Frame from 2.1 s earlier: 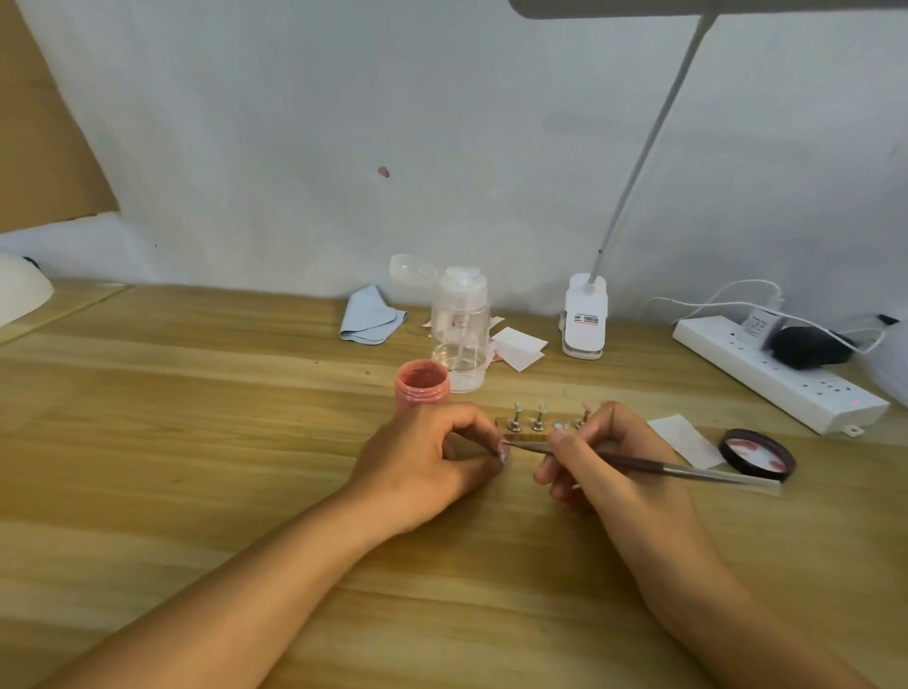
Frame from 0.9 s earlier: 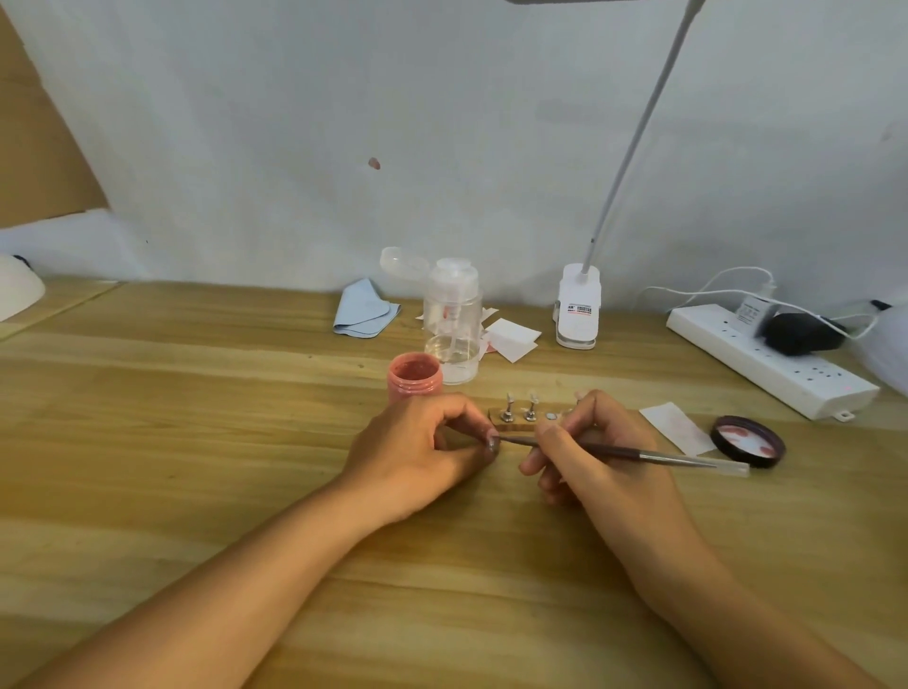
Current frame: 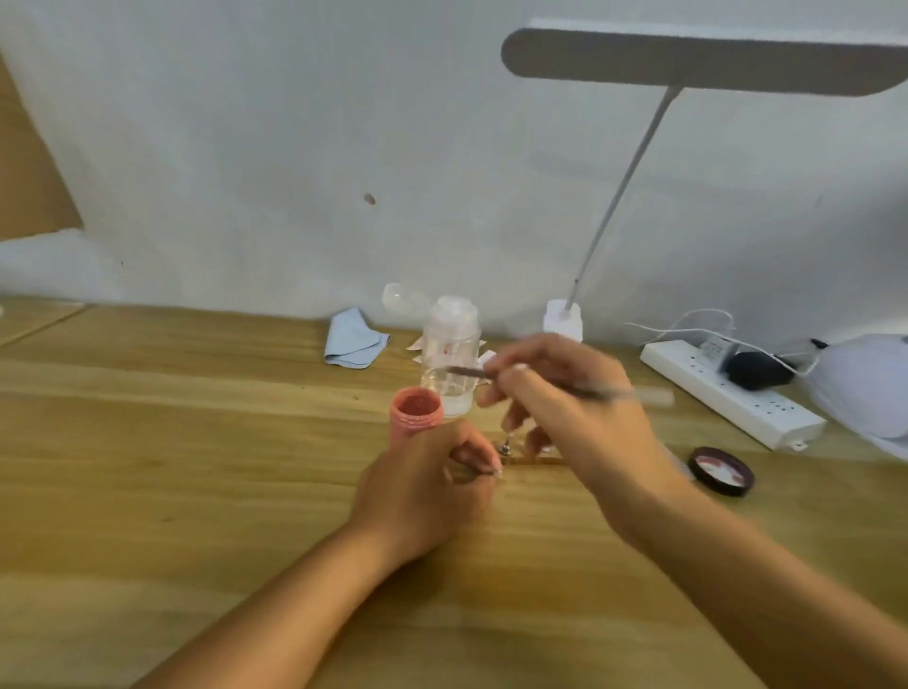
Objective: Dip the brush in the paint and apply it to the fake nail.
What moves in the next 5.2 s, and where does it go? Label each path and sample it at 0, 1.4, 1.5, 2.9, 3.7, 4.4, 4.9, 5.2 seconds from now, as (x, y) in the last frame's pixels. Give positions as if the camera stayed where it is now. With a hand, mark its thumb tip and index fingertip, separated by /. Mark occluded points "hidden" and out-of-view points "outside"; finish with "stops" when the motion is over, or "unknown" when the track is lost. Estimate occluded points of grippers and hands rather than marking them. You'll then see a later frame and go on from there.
nail brush with brown and clear handle: (553, 384) (640, 471) (638, 474) (639, 482) (642, 485) (644, 482) (640, 483) (645, 472)
fake nail on small metal stand: (492, 472) (502, 472) (503, 475) (507, 466) (509, 463) (514, 458) stops
left hand: (493, 481)/(501, 459) (512, 480)/(508, 463) (511, 482)/(506, 463) (511, 480)/(506, 474) (511, 477)/(516, 470) (504, 470)/(513, 460) stops
right hand: (502, 382)/(487, 378) (574, 455)/(579, 470) (571, 461)/(579, 479) (569, 465)/(572, 474) (570, 462)/(574, 473) (578, 454)/(581, 466) (580, 461)/(587, 475) (585, 452)/(589, 460)

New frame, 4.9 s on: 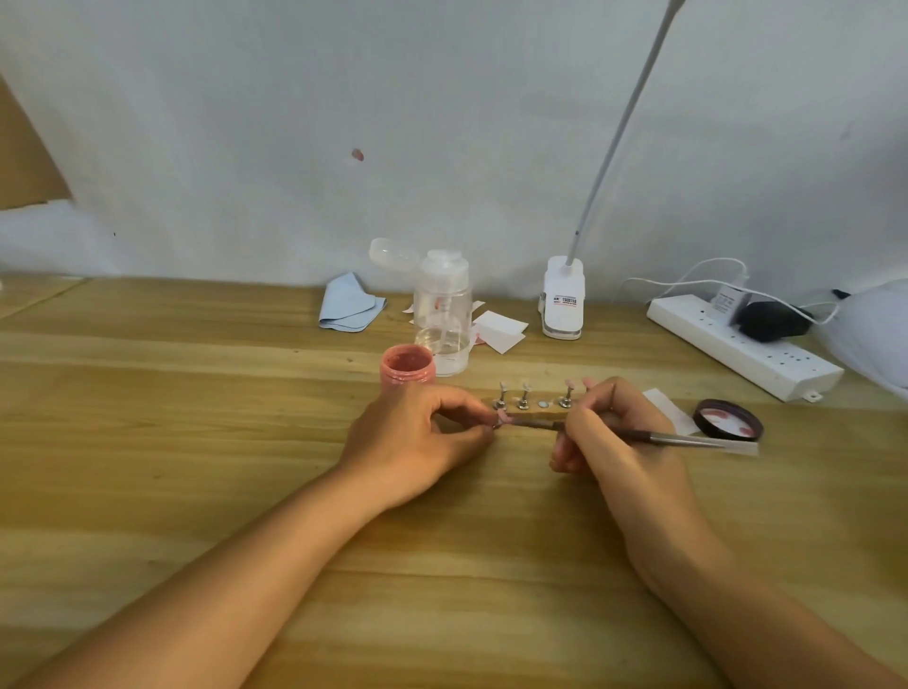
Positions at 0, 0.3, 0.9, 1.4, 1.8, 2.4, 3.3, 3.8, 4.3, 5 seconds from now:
nail brush with brown and clear handle: (631, 435) (637, 424) (630, 426) (597, 367) (440, 316) (472, 313) (616, 430) (622, 445) stops
right hand: (569, 414)/(576, 428) (575, 406)/(579, 413) (569, 412)/(577, 428) (539, 356)/(533, 356) (411, 339)/(422, 347) (431, 329)/(434, 333) (554, 403)/(558, 411) (547, 433)/(558, 431) (550, 434)/(561, 436) (545, 436)/(555, 438)

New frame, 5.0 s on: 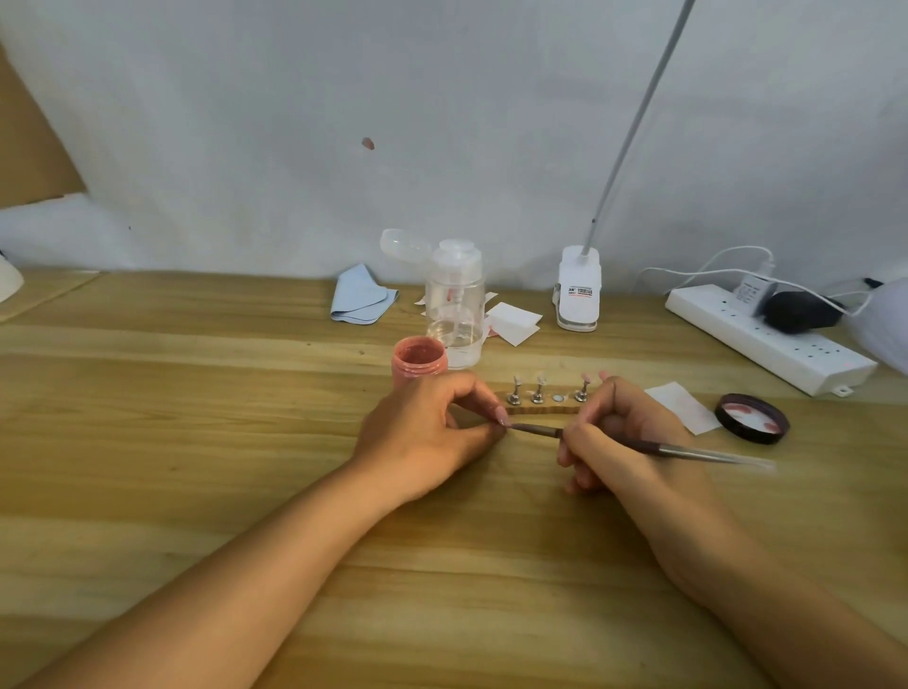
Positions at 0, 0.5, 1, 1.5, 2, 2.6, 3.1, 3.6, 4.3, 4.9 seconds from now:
nail brush with brown and clear handle: (638, 446) (642, 445) (646, 445) (648, 445) (647, 446) (645, 443) (650, 442) (645, 442) (644, 449) (694, 442)
right hand: (561, 434)/(571, 435) (564, 428)/(572, 429) (563, 430)/(574, 433) (566, 430)/(578, 435) (569, 428)/(579, 433) (568, 423)/(578, 428) (577, 413)/(581, 421) (571, 422)/(579, 427) (565, 429)/(573, 430) (612, 401)/(616, 412)

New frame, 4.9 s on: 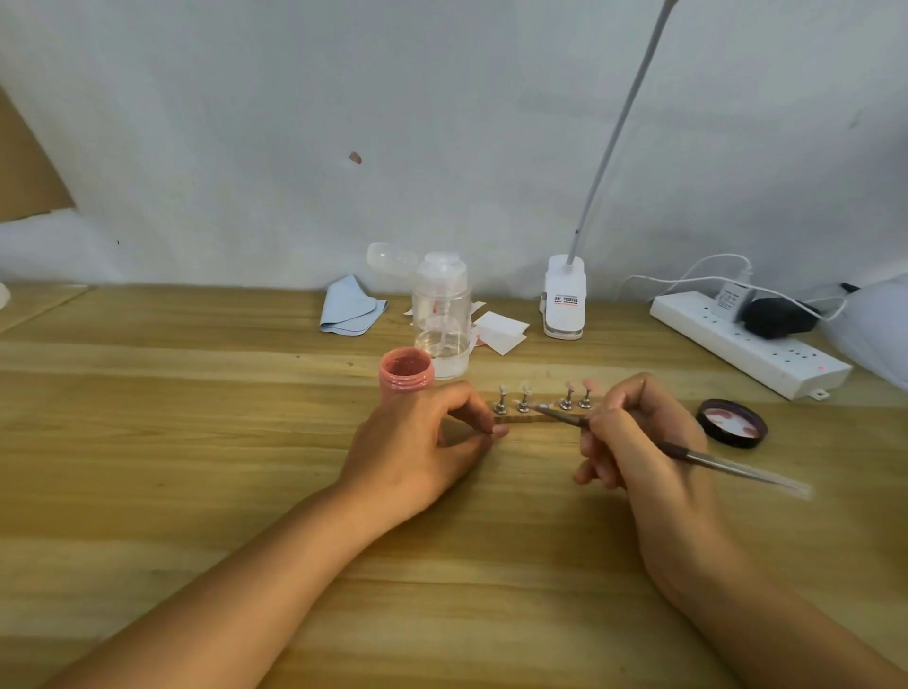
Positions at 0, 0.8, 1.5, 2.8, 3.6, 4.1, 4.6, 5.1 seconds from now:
nail brush with brown and clear handle: (668, 449) (614, 445) (680, 403) (600, 451) (592, 448) (582, 442) (569, 461) (676, 409)
fake nail on small metal stand: (499, 430) (531, 406) (582, 365) (559, 427) (560, 426) (560, 427) (552, 413) (544, 399)
fake nail on small metal stand: (524, 401) hidden hidden (532, 426) (533, 425) (533, 425) (537, 431) (638, 373)
wooden nail stand base: (542, 416) (542, 416) (542, 416) (541, 435) (542, 436) (544, 435) (520, 433) (545, 424)
left hand: (504, 436)/(489, 432) (530, 418)/(531, 408) (535, 390)/(511, 374) (509, 443)/(533, 417) (512, 442)/(535, 416) (515, 439)/(531, 409) (523, 441)/(519, 395) (505, 409)/(497, 375)
right hand: (590, 410)/(594, 421) (523, 428)/(569, 379) (571, 381)/(622, 340) (561, 438)/(559, 402) (562, 435)/(560, 402) (544, 446)/(556, 400) (541, 435)/(542, 412) (610, 386)/(666, 344)

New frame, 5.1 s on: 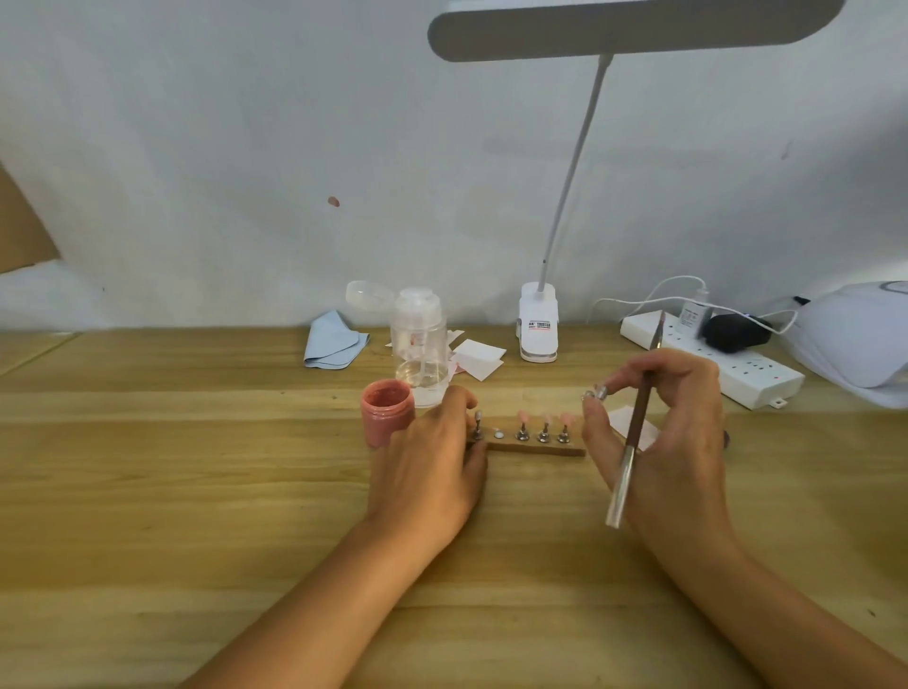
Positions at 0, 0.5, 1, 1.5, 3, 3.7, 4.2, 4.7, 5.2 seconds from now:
nail brush with brown and clear handle: (636, 423) (593, 453) (581, 460) (634, 461) (615, 471) (614, 475) (603, 478) (622, 476) (629, 475)
fake nail on small metal stand: (599, 392) (556, 424) (488, 439) (496, 452) stops
left hand: (484, 432)/(475, 399) (518, 444)/(500, 385) (493, 457)/(490, 458) (495, 461)/(505, 458) (488, 466)/(494, 468) (485, 463)/(499, 457) stops
right hand: (577, 405)/(622, 364) (549, 439)/(571, 396) (527, 424)/(520, 397) (556, 434)/(558, 442) (539, 453)/(551, 459) (537, 451)/(543, 456) (529, 459)/(536, 458) (541, 451)/(550, 456) (542, 455)/(550, 463)

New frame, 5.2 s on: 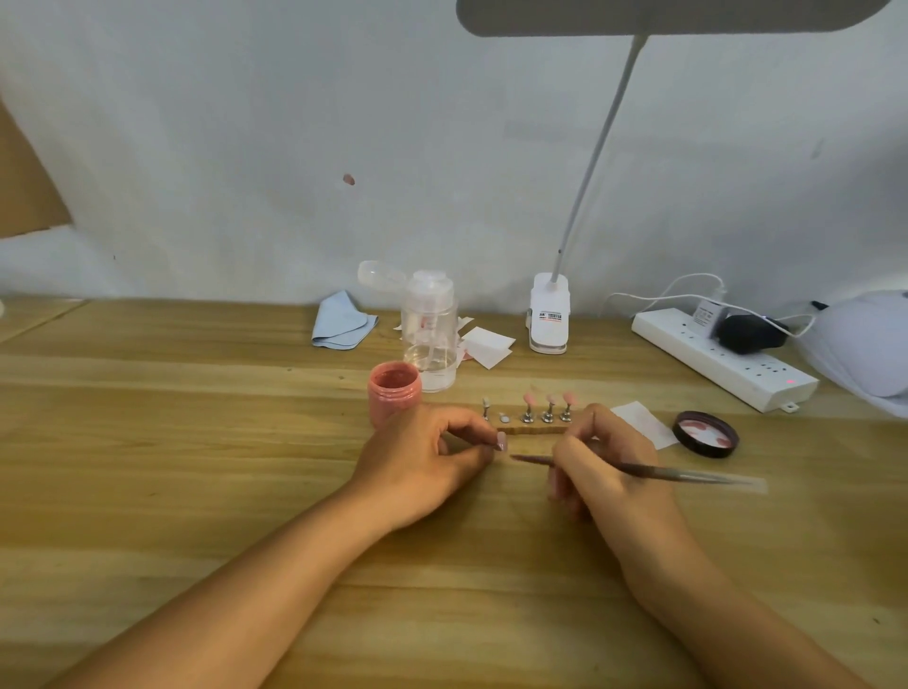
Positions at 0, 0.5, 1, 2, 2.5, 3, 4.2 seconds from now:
nail brush with brown and clear handle: (638, 470) (623, 469) (617, 460) (614, 472) (609, 465) (613, 469) (618, 461)
right hand: (550, 445)/(557, 455) (542, 448)/(553, 456) (546, 439)/(553, 447) (536, 449)/(547, 454) (540, 447)/(551, 449) (545, 446)/(557, 451) (552, 426)/(561, 441)

